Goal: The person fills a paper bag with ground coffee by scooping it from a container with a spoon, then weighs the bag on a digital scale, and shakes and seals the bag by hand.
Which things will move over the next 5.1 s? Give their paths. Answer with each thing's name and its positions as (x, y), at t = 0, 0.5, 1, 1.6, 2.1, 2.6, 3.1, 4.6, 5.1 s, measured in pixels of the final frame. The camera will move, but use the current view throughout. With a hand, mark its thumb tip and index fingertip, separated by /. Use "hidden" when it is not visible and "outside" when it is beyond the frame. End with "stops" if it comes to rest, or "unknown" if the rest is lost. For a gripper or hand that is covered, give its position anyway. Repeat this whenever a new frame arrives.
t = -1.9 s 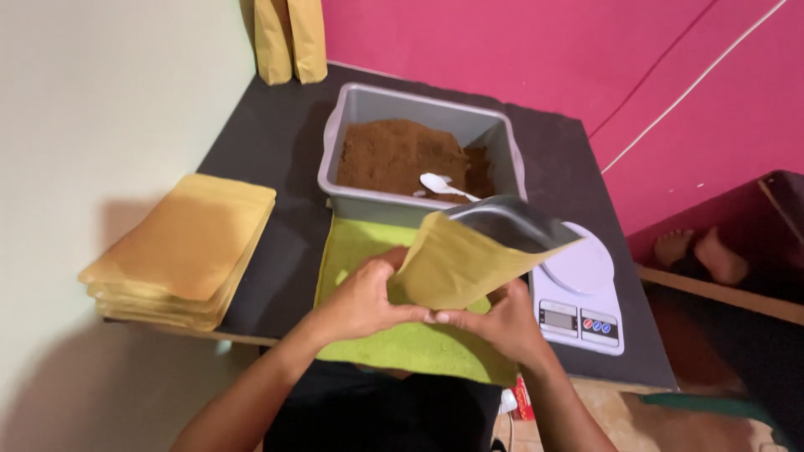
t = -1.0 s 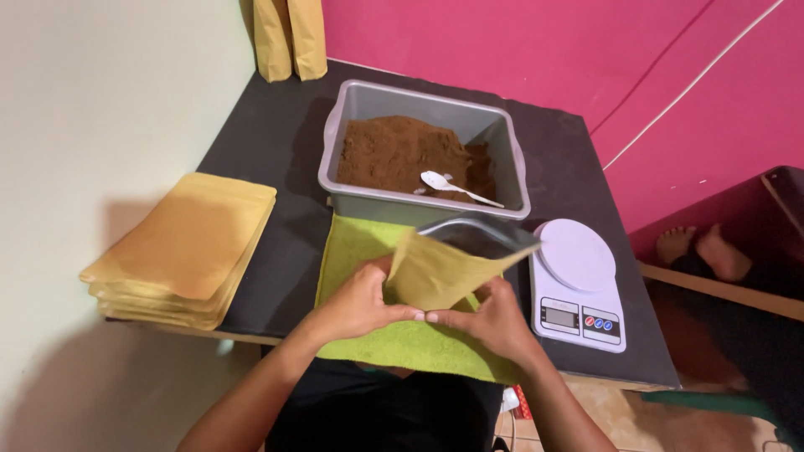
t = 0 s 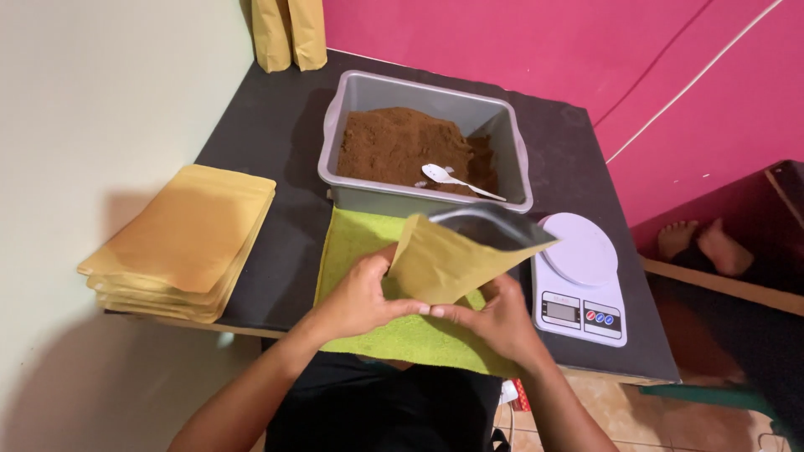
filled kraft paper coffee pouch: (459, 257) (454, 248) (456, 249) (439, 256) (436, 261) (438, 266) (439, 272) (442, 262) (445, 265)
left hand: (423, 311)/(421, 262) (423, 310)/(412, 261) (420, 312)/(419, 259) (407, 329)/(404, 270) (412, 333)/(407, 268) (408, 334)/(406, 266) (433, 326)/(404, 291) (411, 330)/(409, 271) (412, 330)/(408, 276)
right hand: (430, 326)/(446, 277) (433, 316)/(449, 268) (436, 318)/(449, 268) (427, 336)/(434, 282) (427, 337)/(435, 278) (431, 335)/(436, 279) (425, 343)/(433, 287) (427, 334)/(436, 278) (436, 335)/(438, 281)

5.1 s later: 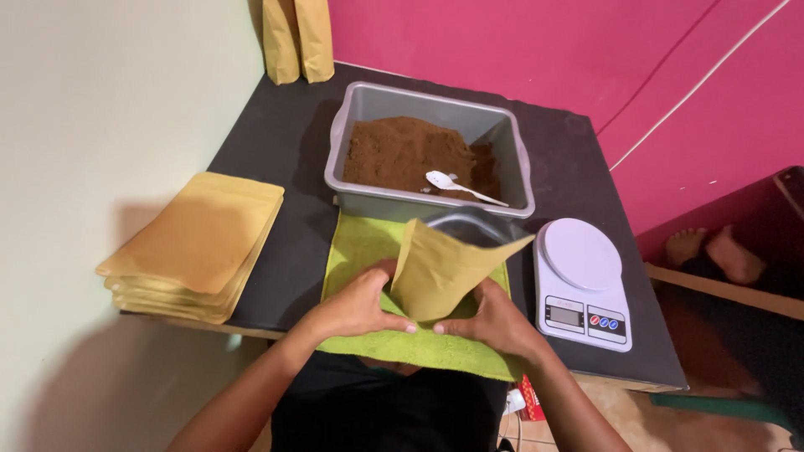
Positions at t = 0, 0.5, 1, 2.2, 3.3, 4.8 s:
filled kraft paper coffee pouch: (447, 266) (444, 259) (446, 269) (451, 259) (486, 257) (448, 270)
left hand: (415, 330)/(411, 278) (416, 337)/(406, 263) (403, 340)/(406, 275) (419, 324)/(420, 274) (430, 312)/(429, 255) (424, 330)/(415, 282)
right hand: (439, 336)/(441, 282) (435, 334)/(441, 279) (440, 333)/(439, 292) (433, 329)/(442, 278) (440, 323)/(455, 270) (456, 338)/(454, 280)

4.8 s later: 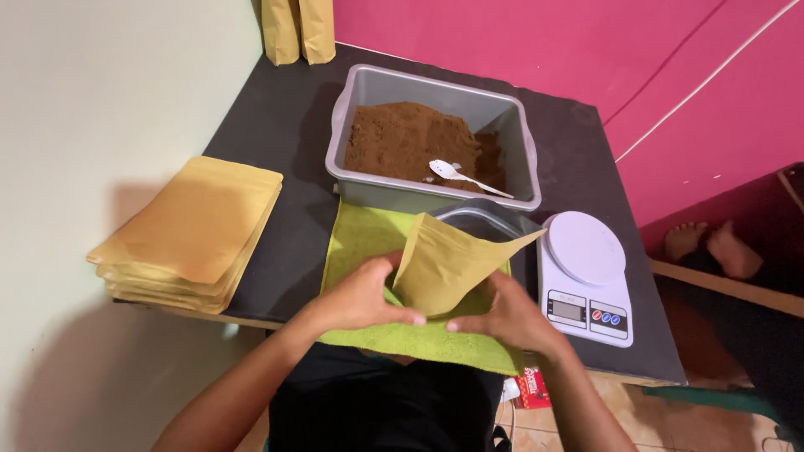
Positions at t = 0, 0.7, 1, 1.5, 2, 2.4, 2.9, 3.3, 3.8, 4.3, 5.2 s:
filled kraft paper coffee pouch: (455, 262) (456, 268) (454, 259) (439, 244) (434, 260) (445, 265) (451, 269) (454, 267) (447, 268) (444, 264) (443, 255)
left hand: (429, 323)/(421, 274) (418, 231)/(416, 231) (416, 229)/(413, 225) (425, 232)/(429, 179) (444, 237)/(435, 228) (414, 241)/(394, 240) (419, 240)/(400, 233) (366, 222)/(387, 209) (394, 283)/(389, 288) (393, 282)/(388, 287) (391, 295)/(384, 289)
right hand: (460, 332)/(459, 273) (435, 227)/(463, 231) (516, 250)/(516, 258) (513, 254)/(508, 227) (486, 243)/(495, 251) (502, 250)/(515, 257) (519, 253)/(536, 266) (545, 305)/(553, 242) (467, 295)/(475, 297) (466, 293)/(472, 294) (452, 306)/(459, 301)

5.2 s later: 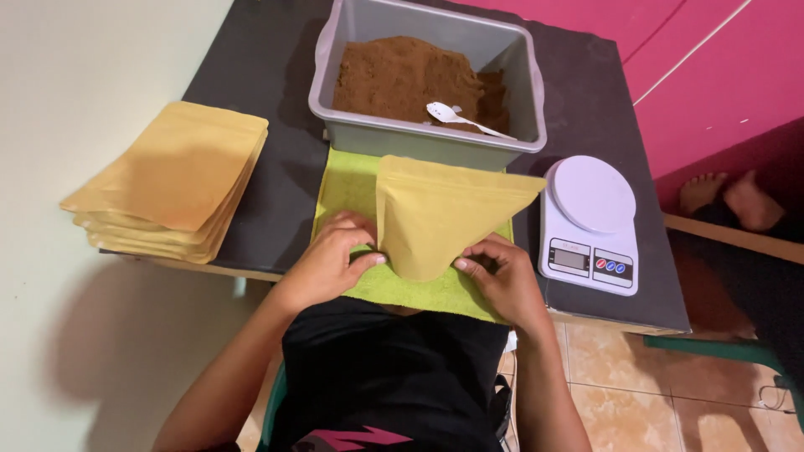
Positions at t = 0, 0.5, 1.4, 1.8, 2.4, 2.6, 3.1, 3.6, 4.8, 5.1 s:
filled kraft paper coffee pouch: (440, 215) (440, 221) (441, 231) (444, 233) (448, 220) stops
left hand: (386, 257)/(380, 251) (385, 261)/(375, 254) (383, 266)/(378, 266) (379, 277)/(376, 259) (382, 254)/(384, 251) (400, 270)/(400, 235) (402, 294)/(403, 235) (421, 290)/(409, 219) (409, 276)/(408, 242) (405, 271)/(410, 238)
right hand: (451, 267)/(458, 262) (457, 258)/(461, 262) (451, 270)/(457, 270) (465, 274)/(464, 270) (467, 266)/(469, 251) (460, 263)/(466, 233) (458, 256)/(460, 242) (431, 293)/(455, 232) (428, 290)/(443, 253) (428, 289)/(442, 251)

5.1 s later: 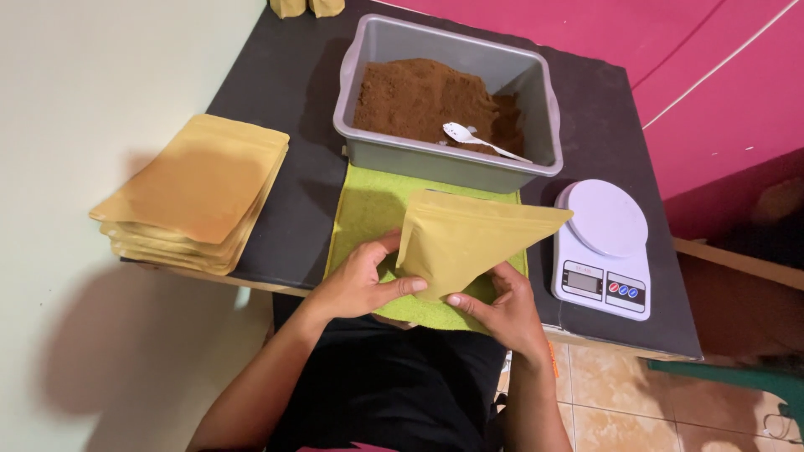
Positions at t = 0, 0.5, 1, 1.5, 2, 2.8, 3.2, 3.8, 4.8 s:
filled kraft paper coffee pouch: (465, 241) (466, 236) (462, 244) (458, 236) (461, 250) (455, 257) (456, 260) (453, 265) outside
left hand: (426, 288)/(430, 254) (421, 294)/(423, 255) (434, 323)/(429, 247) (426, 302)/(426, 243) (442, 339)/(432, 245) (425, 318)/(438, 245) (431, 322)/(444, 245) (435, 350)/(439, 229) outside
right hand: (444, 306)/(459, 268) (448, 302)/(465, 259) (468, 274)/(504, 233) (428, 314)/(475, 225) (442, 322)/(470, 232) (444, 321)/(468, 238) (442, 325)/(456, 250) (433, 347)/(461, 243) (403, 317)/(446, 242)

